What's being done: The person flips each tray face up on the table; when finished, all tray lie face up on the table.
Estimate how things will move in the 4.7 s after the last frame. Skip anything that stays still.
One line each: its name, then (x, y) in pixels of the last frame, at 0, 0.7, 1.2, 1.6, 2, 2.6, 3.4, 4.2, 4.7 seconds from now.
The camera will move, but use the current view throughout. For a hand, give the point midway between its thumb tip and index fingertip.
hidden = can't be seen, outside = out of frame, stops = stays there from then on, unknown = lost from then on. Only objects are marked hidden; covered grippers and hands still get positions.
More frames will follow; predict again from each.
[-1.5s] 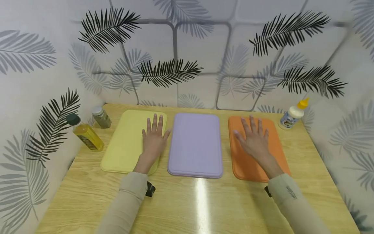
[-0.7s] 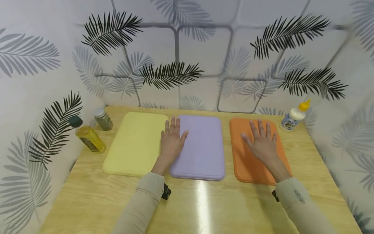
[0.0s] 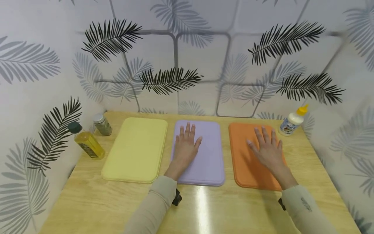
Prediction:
left hand: (198, 130) (210, 127) (214, 132) (221, 137) (226, 138) (232, 143) (239, 148) (237, 154) (237, 153)

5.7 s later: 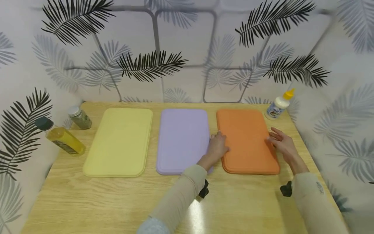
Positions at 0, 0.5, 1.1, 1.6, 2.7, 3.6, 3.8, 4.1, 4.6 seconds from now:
orange plastic tray: (246, 140) (248, 141) (248, 139) (250, 137) (252, 136) (250, 132) (251, 130) (252, 128) (252, 127)
left hand: (226, 141) (226, 141) (225, 144) (231, 149) (231, 157) (232, 155) (233, 155) (237, 154) (243, 150)
right hand: (263, 131) (263, 132) (264, 128) (265, 126) (267, 120) (264, 112) (263, 109) (260, 106) (254, 105)

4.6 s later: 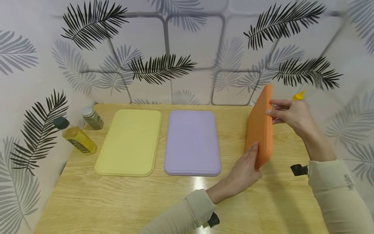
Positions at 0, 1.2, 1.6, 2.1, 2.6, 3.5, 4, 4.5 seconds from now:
orange plastic tray: (261, 129) (256, 132) (256, 135) (254, 137) (257, 142) (260, 145) (262, 146) (263, 152)
left hand: (251, 152) (256, 144) (258, 140) (253, 143) (251, 147) (250, 149) (243, 140) (236, 137)
right hand: (262, 107) (250, 108) (248, 110) (241, 114) (246, 119) (266, 142) (269, 141) (275, 143)

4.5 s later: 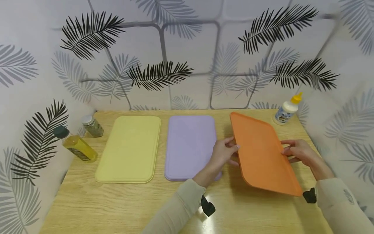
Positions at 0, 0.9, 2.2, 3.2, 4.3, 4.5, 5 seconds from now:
left hand: (234, 141) (230, 146) (223, 141) (178, 143) stops
right hand: (275, 145) (274, 140) (272, 135) (217, 136) (213, 140) (213, 139) (216, 135)

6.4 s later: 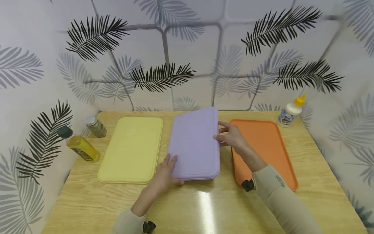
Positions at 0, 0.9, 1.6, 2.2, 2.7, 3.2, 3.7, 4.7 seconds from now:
lavender plastic tray: (195, 144) (193, 140) (192, 137) (193, 132) (193, 130) (191, 132) (188, 136) (186, 138)
left hand: (181, 165) (181, 166) (183, 165) (187, 162) (191, 154) (191, 151) (185, 149) (170, 146)
right hand: (215, 128) (211, 120) (206, 114) (201, 110) (196, 108) (192, 109) (190, 108) (204, 143)

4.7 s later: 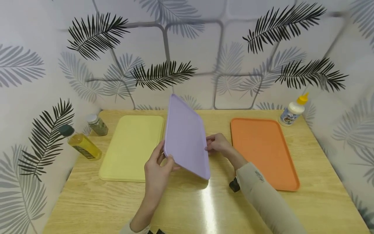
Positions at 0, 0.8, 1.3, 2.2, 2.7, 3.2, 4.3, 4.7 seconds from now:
lavender plastic tray: (187, 137) (191, 140) (192, 146) (195, 148) (196, 149) (198, 150) stops
left hand: (171, 145) (170, 139) (169, 132) (170, 139) (173, 141) (174, 143) (156, 135) (130, 138)
right hand: (205, 142) (212, 141) (215, 145) (219, 142) (220, 142) (222, 142) (222, 136) (205, 134)

